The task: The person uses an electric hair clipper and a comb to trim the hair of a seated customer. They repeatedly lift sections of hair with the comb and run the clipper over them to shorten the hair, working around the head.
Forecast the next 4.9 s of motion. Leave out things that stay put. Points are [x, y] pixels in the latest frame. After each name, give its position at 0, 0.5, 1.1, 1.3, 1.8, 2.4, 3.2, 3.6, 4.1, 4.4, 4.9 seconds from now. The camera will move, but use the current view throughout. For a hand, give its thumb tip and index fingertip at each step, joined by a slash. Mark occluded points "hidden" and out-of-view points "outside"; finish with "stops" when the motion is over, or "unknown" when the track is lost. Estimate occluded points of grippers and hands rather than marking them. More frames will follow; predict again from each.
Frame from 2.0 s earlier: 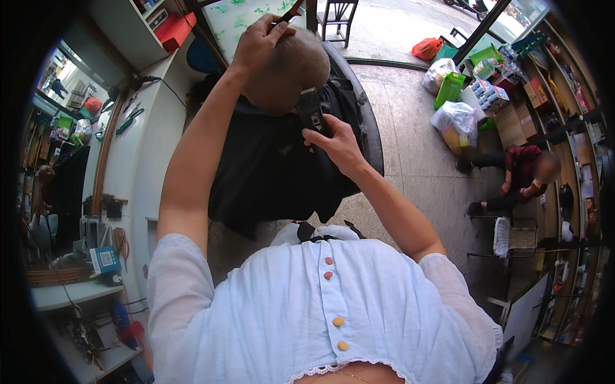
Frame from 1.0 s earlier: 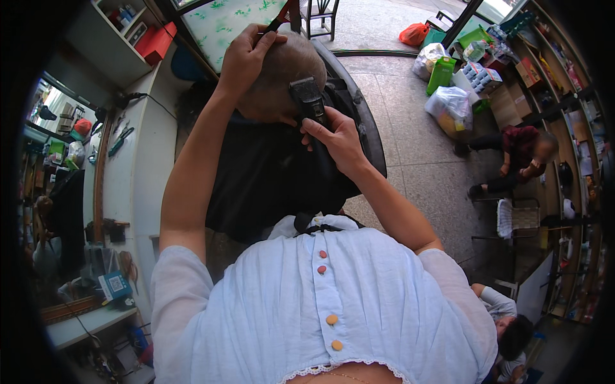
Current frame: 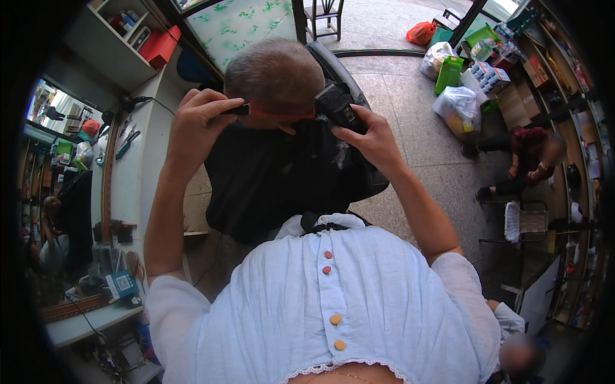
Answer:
black electric hair clipper: [346, 115] [340, 110] [349, 109] [348, 107] [338, 93] [345, 83] [345, 78] [362, 80] [347, 64] [361, 64] [347, 55]
red comb with black handle: [266, 113] [266, 92] [274, 94] [277, 91] [279, 84] [281, 73] [284, 72] [284, 71] [281, 62] [282, 57] [290, 61]
left hand: [232, 119]/[238, 99] [231, 101]/[242, 81] [242, 98]/[251, 82] [243, 91]/[253, 74] [248, 86]/[261, 69] [251, 73]/[262, 57] [253, 73]/[264, 56] [253, 73]/[260, 59] [255, 65]/[261, 49] [257, 58]/[260, 45] [265, 58]/[265, 47]
right hand: [334, 131]/[339, 110] [334, 124]/[341, 97] [340, 122]/[342, 105] [340, 120]/[339, 105] [330, 106]/[331, 88] [336, 95]/[336, 89] [337, 86]/[337, 78] [351, 85]/[347, 80] [336, 69]/[330, 64] [349, 68]/[346, 67] [333, 56]/[331, 58]

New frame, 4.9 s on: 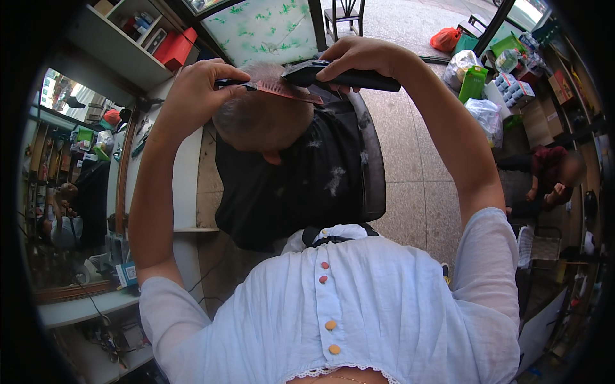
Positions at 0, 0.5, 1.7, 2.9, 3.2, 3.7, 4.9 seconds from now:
black electric hair clipper: [338, 77] [336, 68] [354, 85] [326, 87] [339, 94] [336, 110] [307, 121]
red comb with black handle: [271, 89] [260, 72] [258, 90] [252, 93] [268, 135] [255, 113] [257, 132]
left hand: [243, 89]/[244, 76] [239, 75]/[239, 63] [228, 102]/[231, 86] [228, 102]/[233, 86] [235, 137]/[242, 121] [226, 121]/[231, 103] [230, 136]/[235, 120]
right hand: [321, 79]/[322, 79] [315, 73]/[323, 76] [338, 93]/[339, 84] [310, 100]/[321, 88] [324, 107]/[330, 99] [328, 129]/[332, 105] [307, 135]/[314, 108]

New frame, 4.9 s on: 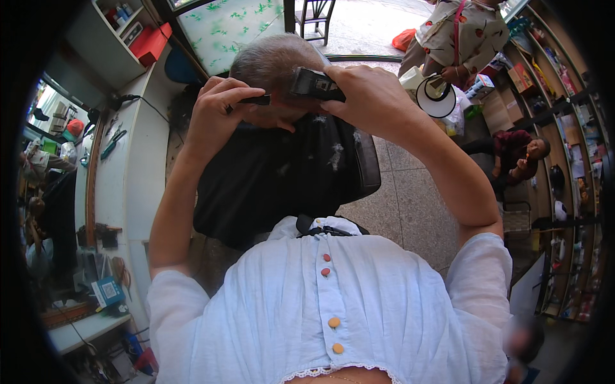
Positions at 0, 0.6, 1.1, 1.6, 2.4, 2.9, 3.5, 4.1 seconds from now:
black electric hair clipper: [332, 90] [333, 72] [358, 74] [324, 59] [332, 52] [358, 51] [371, 52] [366, 42]
red comb with black handle: [279, 100] [270, 76] [269, 80] [269, 71] [271, 65] [272, 57] [279, 52] [282, 53]
left hand: [248, 104]/[258, 86] [240, 87]/[248, 67] [239, 89]/[246, 70] [246, 82]/[251, 65] [250, 74]/[254, 58] [245, 63]/[249, 49] [252, 56]/[253, 44] [254, 56]/[255, 47]
right hand: [332, 102]/[336, 80] [333, 86]/[339, 68] [354, 85]/[362, 73] [321, 74]/[328, 53] [321, 58]/[328, 48] [342, 58]/[345, 49] [353, 57]/[359, 56] [349, 48]/[352, 47]

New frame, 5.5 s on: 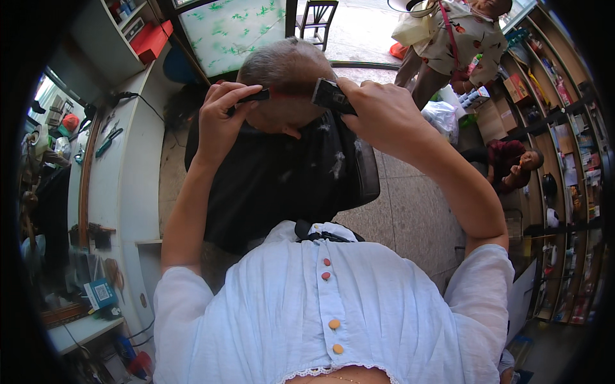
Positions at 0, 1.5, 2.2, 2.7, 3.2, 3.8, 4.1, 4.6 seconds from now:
black electric hair clipper: [344, 101] [355, 81] [350, 68] [348, 68] [375, 66] [348, 49] [377, 59] [348, 47]
red comb with black handle: [281, 94] [274, 90] [278, 95] [276, 74] [280, 74] [289, 84] [282, 65] [292, 91]
left hand: [253, 103]/[258, 85] [246, 98]/[252, 81] [251, 98]/[260, 81] [248, 79]/[254, 63] [253, 80]/[258, 67] [258, 82]/[264, 70] [252, 71]/[257, 60] [252, 83]/[264, 70]
right hand: [348, 115]/[348, 91] [358, 93]/[356, 76] [350, 85]/[350, 61] [337, 81]/[337, 54] [360, 71]/[355, 55] [330, 58]/[327, 42] [361, 68]/[353, 54] [330, 32]/[329, 37]

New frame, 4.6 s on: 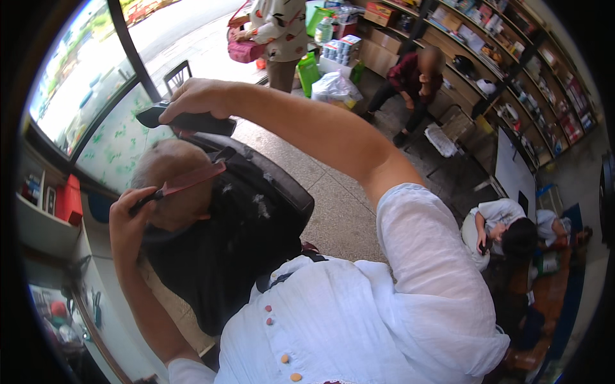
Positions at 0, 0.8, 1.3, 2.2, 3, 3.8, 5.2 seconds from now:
black electric hair clipper: [187, 119] [296, 173] [304, 187] [256, 212] [220, 182] [220, 174] [164, 186]
red comb with black handle: [178, 186] [119, 179] [133, 186] [168, 204] [164, 198] [165, 201] [153, 194]
left hand: [147, 205]/[147, 188] [124, 223]/[125, 217] [141, 218]/[136, 214] [160, 226]/[152, 213] [155, 217]/[145, 205] [154, 219]/[146, 205] [144, 212]/[137, 197]
right hand: [165, 122]/[170, 124] [283, 157]/[278, 169] [293, 170]/[284, 184] [240, 214]/[247, 208] [215, 198]/[216, 169] [213, 193]/[218, 164] [172, 197]/[175, 168]

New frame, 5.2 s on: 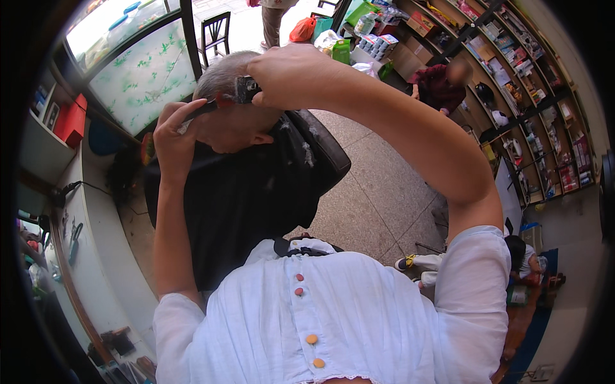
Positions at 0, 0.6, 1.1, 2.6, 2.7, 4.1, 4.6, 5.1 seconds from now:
black electric hair clipper: [252, 90] [282, 76] [297, 66] [290, 61] [289, 64] [270, 116] [303, 94] [267, 78]
red comb with black handle: [221, 101] [228, 97] [239, 103] [252, 116] [246, 114] [230, 125] [227, 105] [238, 115]
left hand: [199, 118]/[201, 98] [204, 111]/[203, 94] [213, 117]/[212, 102] [229, 129]/[228, 115] [224, 127]/[222, 113] [215, 133]/[214, 118] [209, 120]/[206, 104] [213, 128]/[213, 112]
right hand: [260, 103]/[269, 79] [285, 84]/[292, 68] [290, 76]/[299, 65] [275, 70]/[282, 56] [279, 73]/[287, 62] [262, 130]/[273, 107] [286, 107]/[299, 91] [266, 92]/[257, 64]

